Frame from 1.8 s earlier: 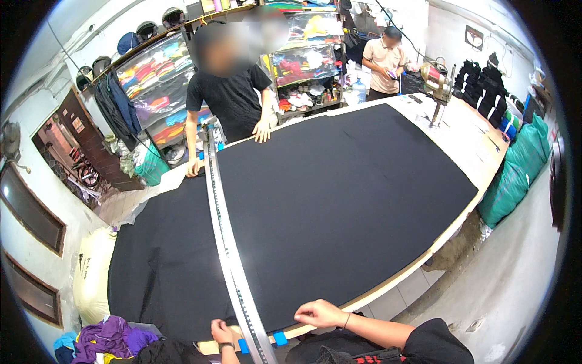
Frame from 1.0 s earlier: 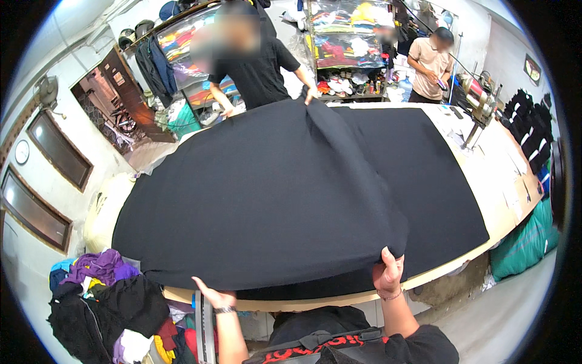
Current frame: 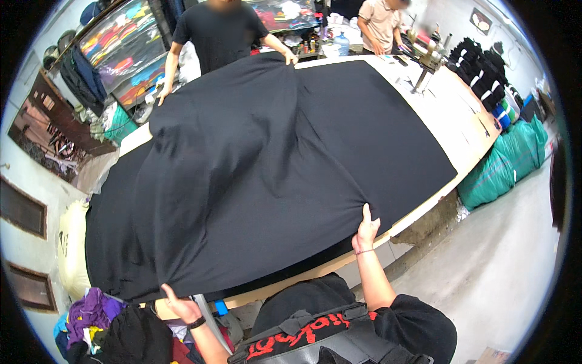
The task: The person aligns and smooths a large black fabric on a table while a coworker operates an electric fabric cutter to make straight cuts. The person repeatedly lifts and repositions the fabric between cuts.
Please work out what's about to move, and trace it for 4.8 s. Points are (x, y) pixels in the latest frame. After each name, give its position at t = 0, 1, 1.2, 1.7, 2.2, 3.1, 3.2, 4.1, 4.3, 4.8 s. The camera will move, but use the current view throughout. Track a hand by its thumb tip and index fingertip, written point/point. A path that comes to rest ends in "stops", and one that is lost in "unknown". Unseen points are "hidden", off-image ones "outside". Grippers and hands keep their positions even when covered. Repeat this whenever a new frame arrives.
large black fabric: (250, 177) (278, 176) (276, 180) (277, 185) (270, 178) (271, 169) (272, 172) (222, 195) stops
left hand: (163, 286)/(170, 278) (176, 294)/(183, 293) (182, 294)/(187, 297) (180, 297)/(186, 299) (204, 299)/(190, 294) (287, 278)/(265, 262) (290, 278)/(265, 261) (179, 278)/(173, 278) (149, 298)/(147, 296) (197, 283)/(200, 292)
right hand: (367, 206)/(366, 206) (379, 222)/(380, 224) (380, 222)/(381, 224) (384, 224)/(386, 226) (383, 227)/(386, 230) (386, 223)/(389, 223) (371, 200)/(373, 196) (276, 271)/(275, 248) (274, 272)/(275, 247) (280, 270)/(279, 246)

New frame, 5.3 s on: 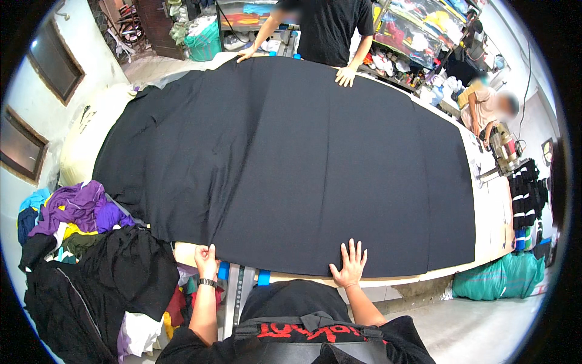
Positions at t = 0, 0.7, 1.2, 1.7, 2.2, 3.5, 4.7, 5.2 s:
large black fabric: (291, 168) (308, 164) stops
electric fabric cutter with blue handle: hidden hidden hidden hidden hidden (274, 100) (250, 214) (325, 27)
left hand: (212, 244)/(208, 249) (218, 245)/(208, 236) (242, 217)/(234, 205) (246, 219)/(234, 203) (301, 258)/(290, 236) (310, 259)/(303, 241) (253, 200)/(260, 207) (270, 211)/(259, 200)
right hand: (330, 265)/(343, 244) (325, 269)/(344, 243) (324, 269)/(343, 243) (324, 268)/(342, 243) (344, 259)/(356, 242) (357, 247)/(367, 229) (321, 263)/(325, 245) (313, 257)/(317, 242)

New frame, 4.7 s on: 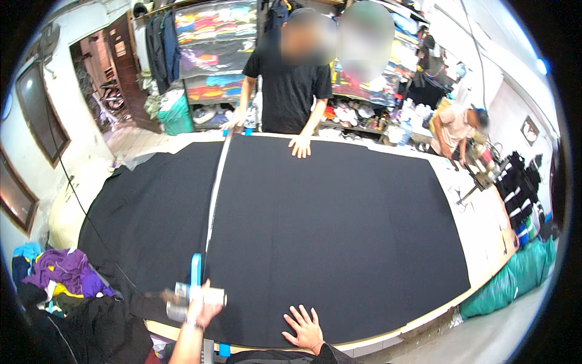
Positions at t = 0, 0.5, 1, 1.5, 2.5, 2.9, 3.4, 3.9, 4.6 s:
large black fabric: (282, 232) (282, 232) (282, 232) (282, 232) (294, 233) (332, 228) (343, 233) (354, 238) (338, 247)
electric fabric cutter with blue handle: (193, 297) (233, 115) (233, 115) (233, 115) hidden hidden hidden hidden hidden
long metal cutter rail: (212, 218) (212, 218) (207, 246) (208, 247) outside stops
left hand: (204, 282)/(211, 288) (221, 292)/(210, 281) (196, 355)/(197, 362) (193, 357)/(192, 363) (305, 345)/(308, 338) (239, 306)/(249, 298) (367, 310)/(358, 300) (373, 303)/(356, 302) (342, 316)/(323, 323)
right hand: (284, 333)/(286, 316) (272, 330)/(274, 315) (226, 350)/(219, 332) (227, 361)/(216, 351) (349, 301)/(344, 302) (489, 271)/(486, 265) (474, 266)/(473, 266) (460, 265)/(456, 263) (460, 277)/(461, 279)

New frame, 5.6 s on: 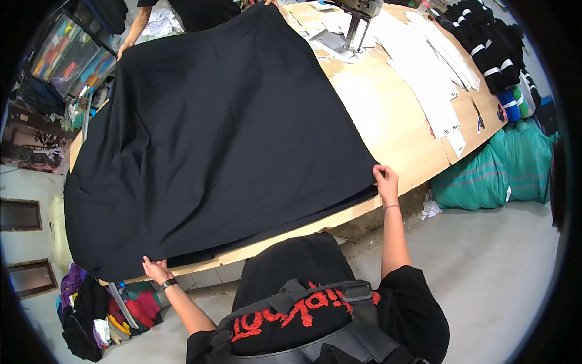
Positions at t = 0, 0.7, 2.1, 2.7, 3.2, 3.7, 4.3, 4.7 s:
left hand: (142, 254)/(145, 252) (133, 269)/(137, 267) (155, 266)/(159, 267) (158, 266)/(161, 268) (240, 229)/(226, 214) (250, 234)/(232, 217) (252, 245)/(240, 228) (211, 266)/(214, 257)
right hand: (373, 167)/(373, 166) (377, 181)/(377, 177) (377, 188)/(377, 186) (378, 190)/(377, 188) (378, 191)/(377, 189) (340, 164)/(345, 149) (358, 163)/(371, 150) (296, 161)/(305, 147)

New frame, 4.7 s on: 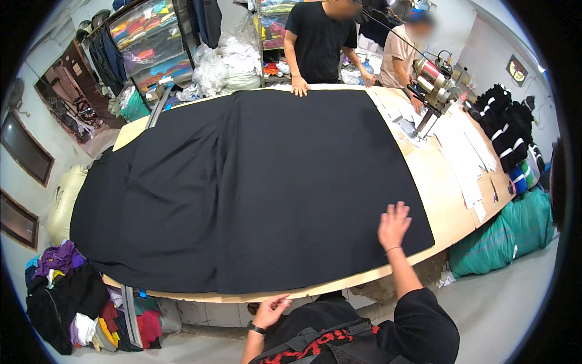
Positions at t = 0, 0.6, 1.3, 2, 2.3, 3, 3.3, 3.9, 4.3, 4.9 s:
large black fabric: (259, 191) (259, 191) (259, 191) (164, 190) (162, 190) (157, 193) (174, 198) (179, 205) (194, 207) (171, 198)
left hand: (286, 302)/(289, 295) (175, 300)/(175, 297) (145, 289)/(150, 299) (130, 271)/(139, 272) (129, 269)/(139, 272) (86, 269)/(95, 266) (123, 265)/(134, 270) (109, 276)/(114, 277) (113, 275)/(115, 276) (120, 275)/(122, 278)
right hand: (385, 217)/(392, 206) (282, 272)/(285, 254) (289, 268)/(296, 255) (295, 269)/(311, 264) (295, 271)/(310, 266) (295, 271)/(311, 264) (297, 269)/(313, 264) (294, 270)/(311, 264) (289, 272)/(303, 264) (292, 274)/(306, 265)

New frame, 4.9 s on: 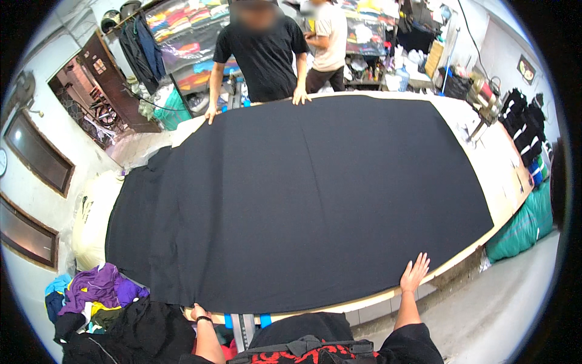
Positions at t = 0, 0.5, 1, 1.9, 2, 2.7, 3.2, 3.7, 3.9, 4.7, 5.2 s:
large black fabric: (291, 205) (290, 203) (290, 203) (356, 215) (356, 215) (350, 215) (263, 208) stops
electric fabric cutter with blue handle: hidden (234, 84) (234, 84) (234, 84) (234, 84) (234, 84) (234, 84) (209, 319) (187, 272) (179, 94) (179, 94)
long metal cutter rail: (243, 329) (243, 329) (243, 329) (243, 329) (243, 329) (243, 329) (243, 329) (243, 329) (243, 329) (243, 329) (227, 218)
left hand: (194, 302)/(196, 305) (243, 282)/(225, 270) (238, 280)/(225, 269) (277, 298)/(267, 281) (281, 301)/(270, 285) (296, 296)/(287, 284) (261, 284)/(261, 279) (245, 320)/(244, 319) (244, 256)/(241, 261) (241, 329)/(236, 329) (241, 336)/(247, 341)
right hand: (411, 263)/(422, 253) (339, 277)/(345, 259) (370, 270)/(381, 256) (404, 282)/(406, 286) (391, 282)/(392, 290) (385, 284)/(386, 288) (385, 281)/(390, 284) (374, 280)/(380, 284) (373, 279)/(379, 282) (259, 306)/(254, 286) (257, 321)/(251, 309)

